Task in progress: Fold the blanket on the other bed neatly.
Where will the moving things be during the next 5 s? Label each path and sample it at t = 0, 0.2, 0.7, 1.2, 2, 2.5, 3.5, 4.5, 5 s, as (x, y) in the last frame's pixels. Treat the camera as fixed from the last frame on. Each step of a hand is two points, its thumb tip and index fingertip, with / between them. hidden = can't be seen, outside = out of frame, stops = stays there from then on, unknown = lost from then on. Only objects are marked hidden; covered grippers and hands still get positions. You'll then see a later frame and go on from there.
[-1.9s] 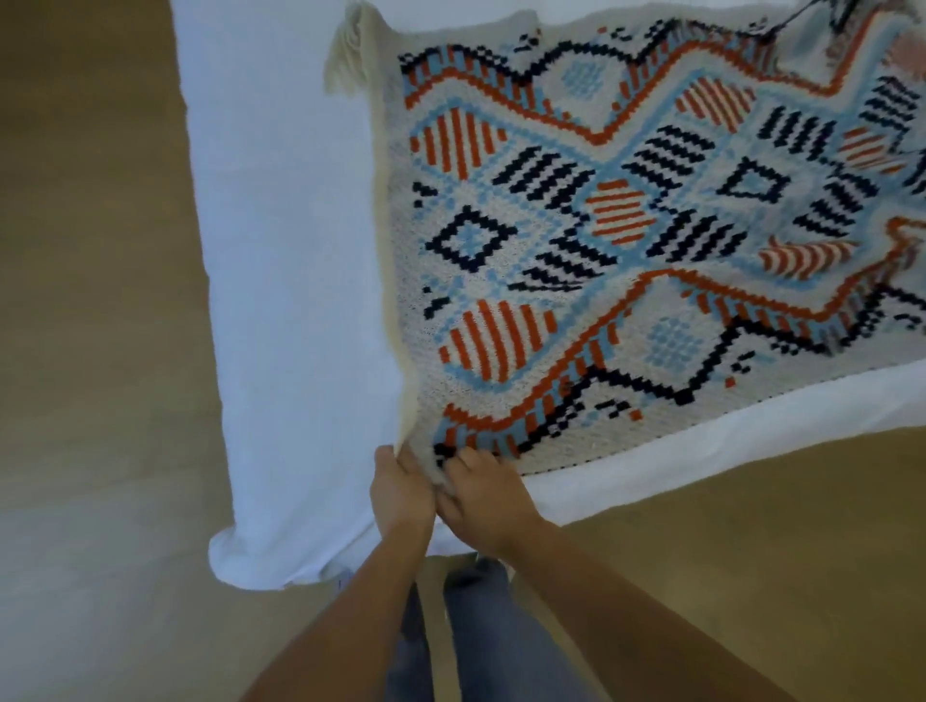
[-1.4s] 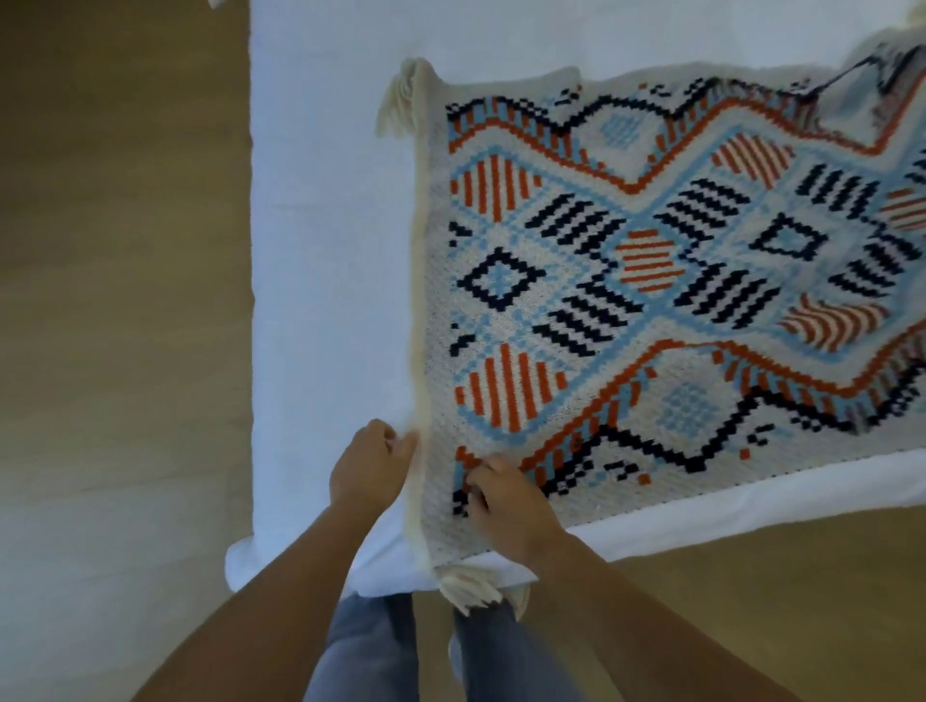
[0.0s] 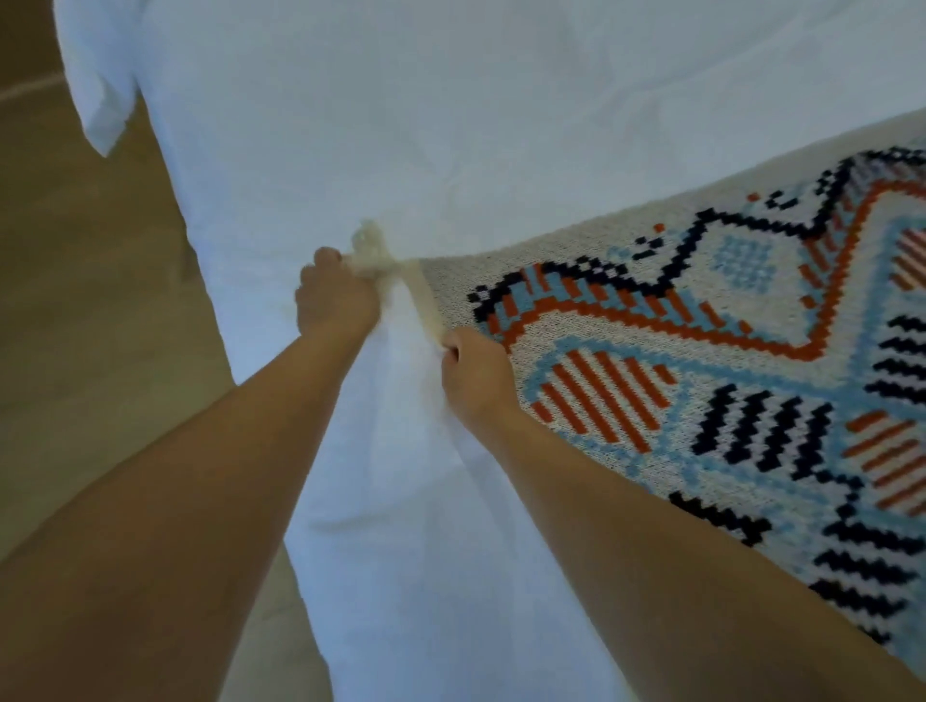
patterned knit blanket with tassels: (752, 391) (770, 403) outside outside outside outside outside outside outside
left hand: (354, 270)/(338, 255) (430, 344)/(410, 266) (559, 541)/(533, 489) outside outside outside outside (896, 132)/(875, 102) (882, 129)/(834, 109)
right hand: (455, 346)/(442, 346) (443, 407)/(448, 361) (602, 675)/(583, 597) outside outside outside outside outside outside

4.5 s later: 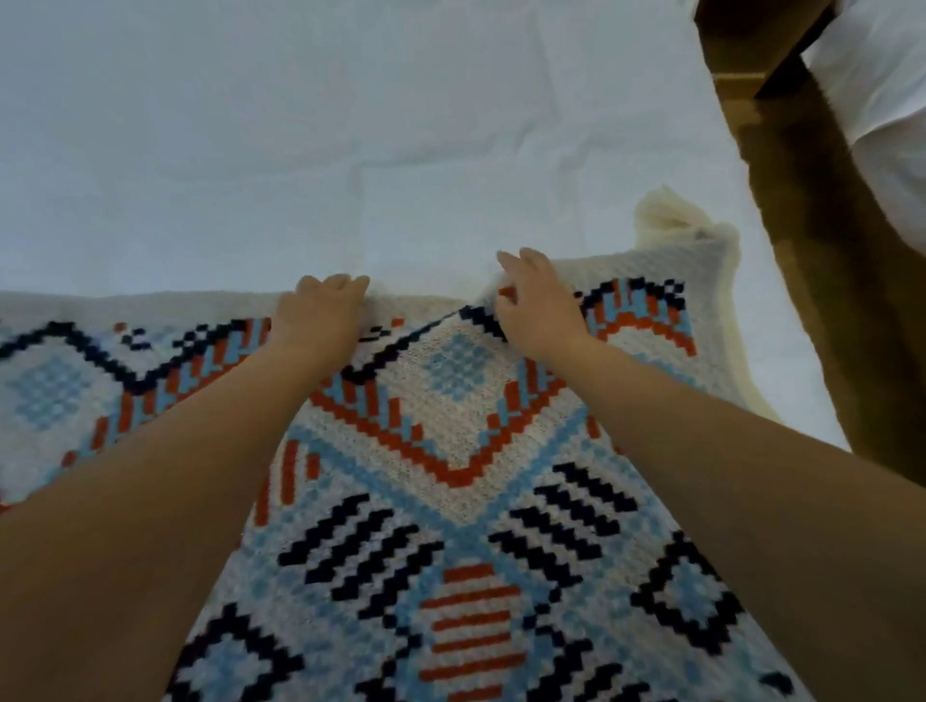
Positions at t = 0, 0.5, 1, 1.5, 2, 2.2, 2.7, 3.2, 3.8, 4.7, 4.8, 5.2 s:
patterned knit blanket with tassels: (427, 499) (417, 470) (463, 529) (581, 552) (567, 639) (459, 683) outside outside outside outside outside outside
left hand: (344, 310)/(357, 270) (384, 302)/(352, 263) (492, 398)/(467, 346) (810, 549)/(721, 461) (659, 467)/(630, 453) (561, 481)/(544, 461) outside outside outside outside outside outside
right hand: (503, 288)/(503, 243) (474, 307)/(498, 262) (578, 421)/(606, 374) outside outside outside outside outside outside outside outside outside

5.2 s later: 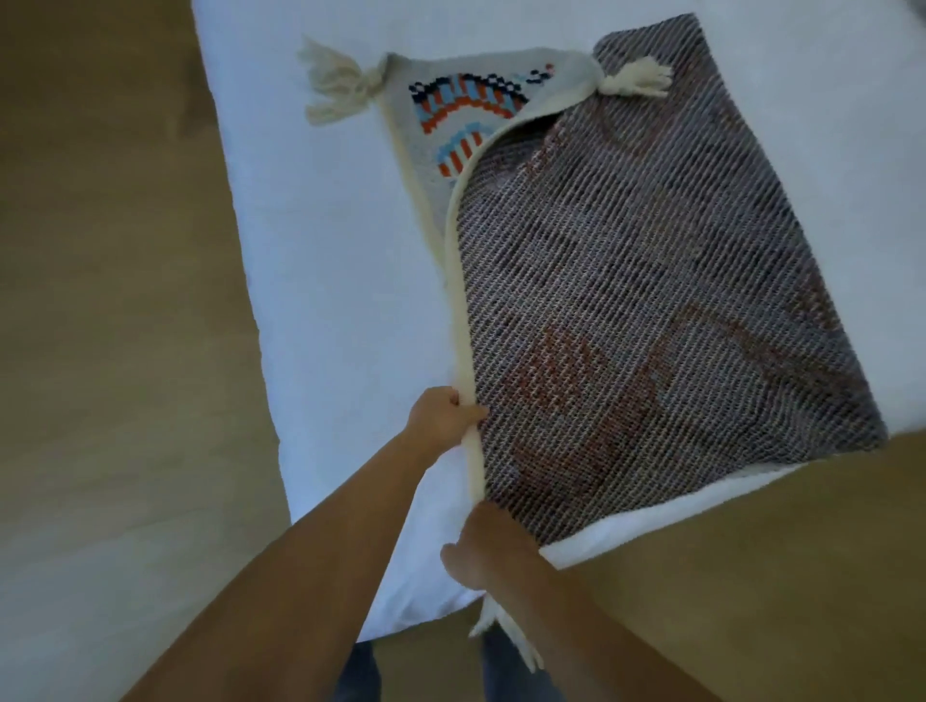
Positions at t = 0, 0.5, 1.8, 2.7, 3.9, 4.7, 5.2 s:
patterned knit blanket with tassels: (629, 282) (615, 270) (590, 102) (551, 105) (592, 202) (597, 211) (650, 318)
left hand: (487, 411)/(463, 418) (461, 307)/(462, 314) (416, 75)/(403, 69) (384, 82)/(382, 72) (401, 191)/(423, 187) (545, 282)/(548, 267) (743, 495)/(762, 438)
right hand: (449, 535)/(480, 511) (473, 341)/(483, 350) (470, 69)/(460, 66) (318, 95)/(333, 92) (453, 283)/(468, 267) (549, 370)/(561, 381) (634, 481)/(630, 516)

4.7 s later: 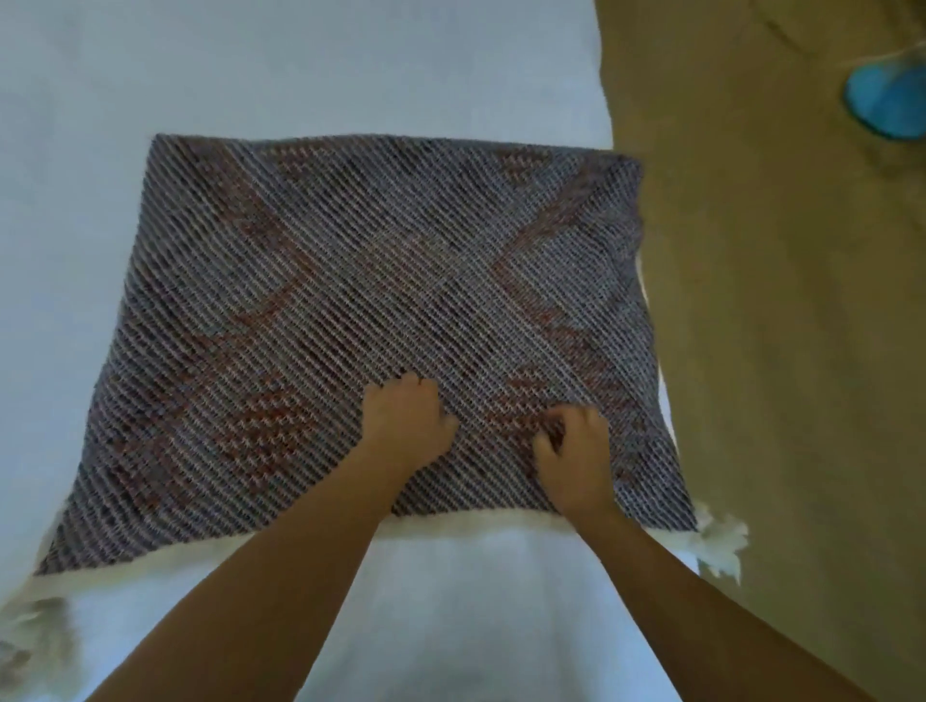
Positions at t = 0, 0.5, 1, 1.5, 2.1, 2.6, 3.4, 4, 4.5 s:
patterned knit blanket with tassels: (383, 326) (495, 303) (518, 298) (388, 302) (263, 330) (249, 334) (201, 359) (233, 351) (270, 309)
left hand: (450, 408)/(425, 392) (662, 286)/(615, 247) (629, 250)/(613, 237) (480, 197)/(489, 207) (141, 231)/(153, 244) (144, 273)/(147, 278) (58, 526)/(59, 541) (117, 421)/(104, 410) (192, 192)/(148, 178)
right hand: (542, 431)/(550, 419) (634, 370)/(652, 378) (645, 365)/(647, 382) (477, 369)/(486, 361) (106, 399)/(124, 392) (85, 426)/(112, 421) outside/(6, 559) (113, 483)/(98, 489) (267, 226)/(283, 220)

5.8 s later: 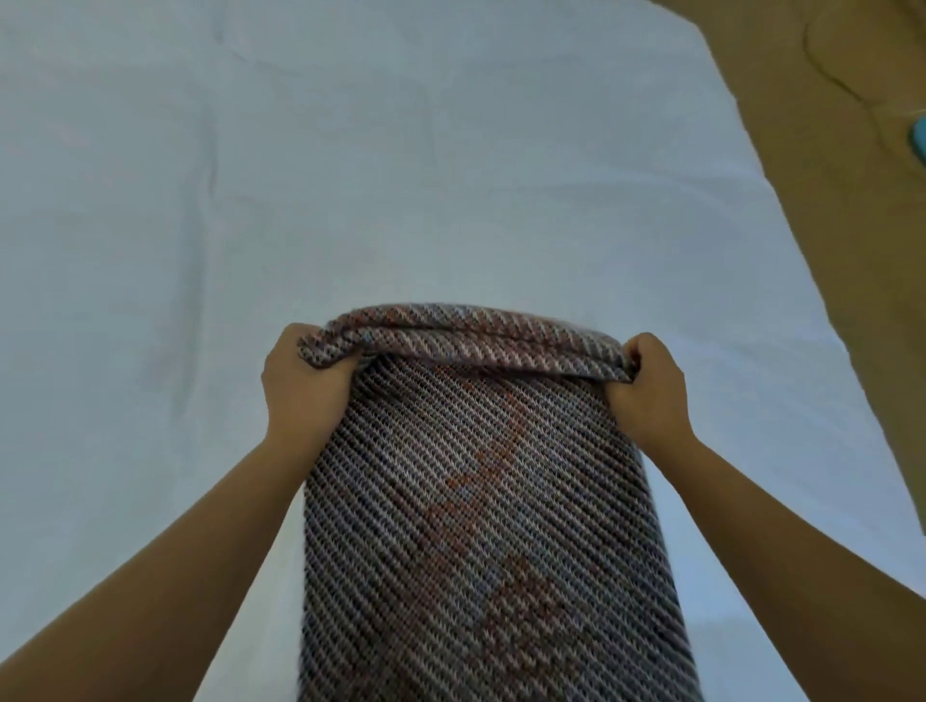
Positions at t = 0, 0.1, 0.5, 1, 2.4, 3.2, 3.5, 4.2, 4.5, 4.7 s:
patterned knit blanket with tassels: (485, 485) (487, 513) (511, 655) outside (496, 675) (509, 657) (511, 660) (509, 667) stops
left hand: (362, 341)/(341, 349) (359, 373)/(334, 376) (314, 679)/outside outside (420, 615)/(370, 532) (312, 512)/(296, 556) (448, 542)/(406, 482) outside/(418, 673) outside outside
right hand: (617, 377)/(628, 369) (634, 406)/(644, 399) (723, 597)/(738, 609) outside (570, 563)/(593, 517) (640, 489)/(629, 486) (528, 533)/(552, 471) outside/(480, 637) (585, 695)/(584, 621) (615, 692)/(615, 616)

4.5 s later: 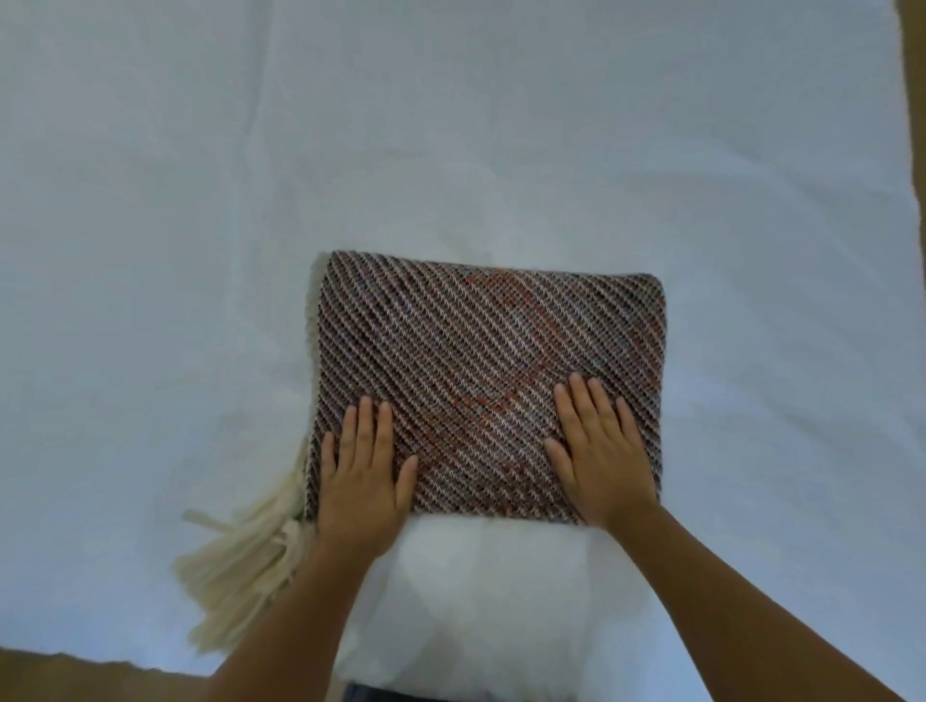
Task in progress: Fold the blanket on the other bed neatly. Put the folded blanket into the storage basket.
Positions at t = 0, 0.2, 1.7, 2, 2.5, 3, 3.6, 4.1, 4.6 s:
patterned knit blanket with tassels: (488, 391) (488, 391) hidden hidden hidden hidden hidden outside outside
left hand: (415, 446)/(380, 411) (401, 447)/(351, 396) unknown
right hand: (548, 429)/(563, 392) (575, 427)/(591, 391) unknown

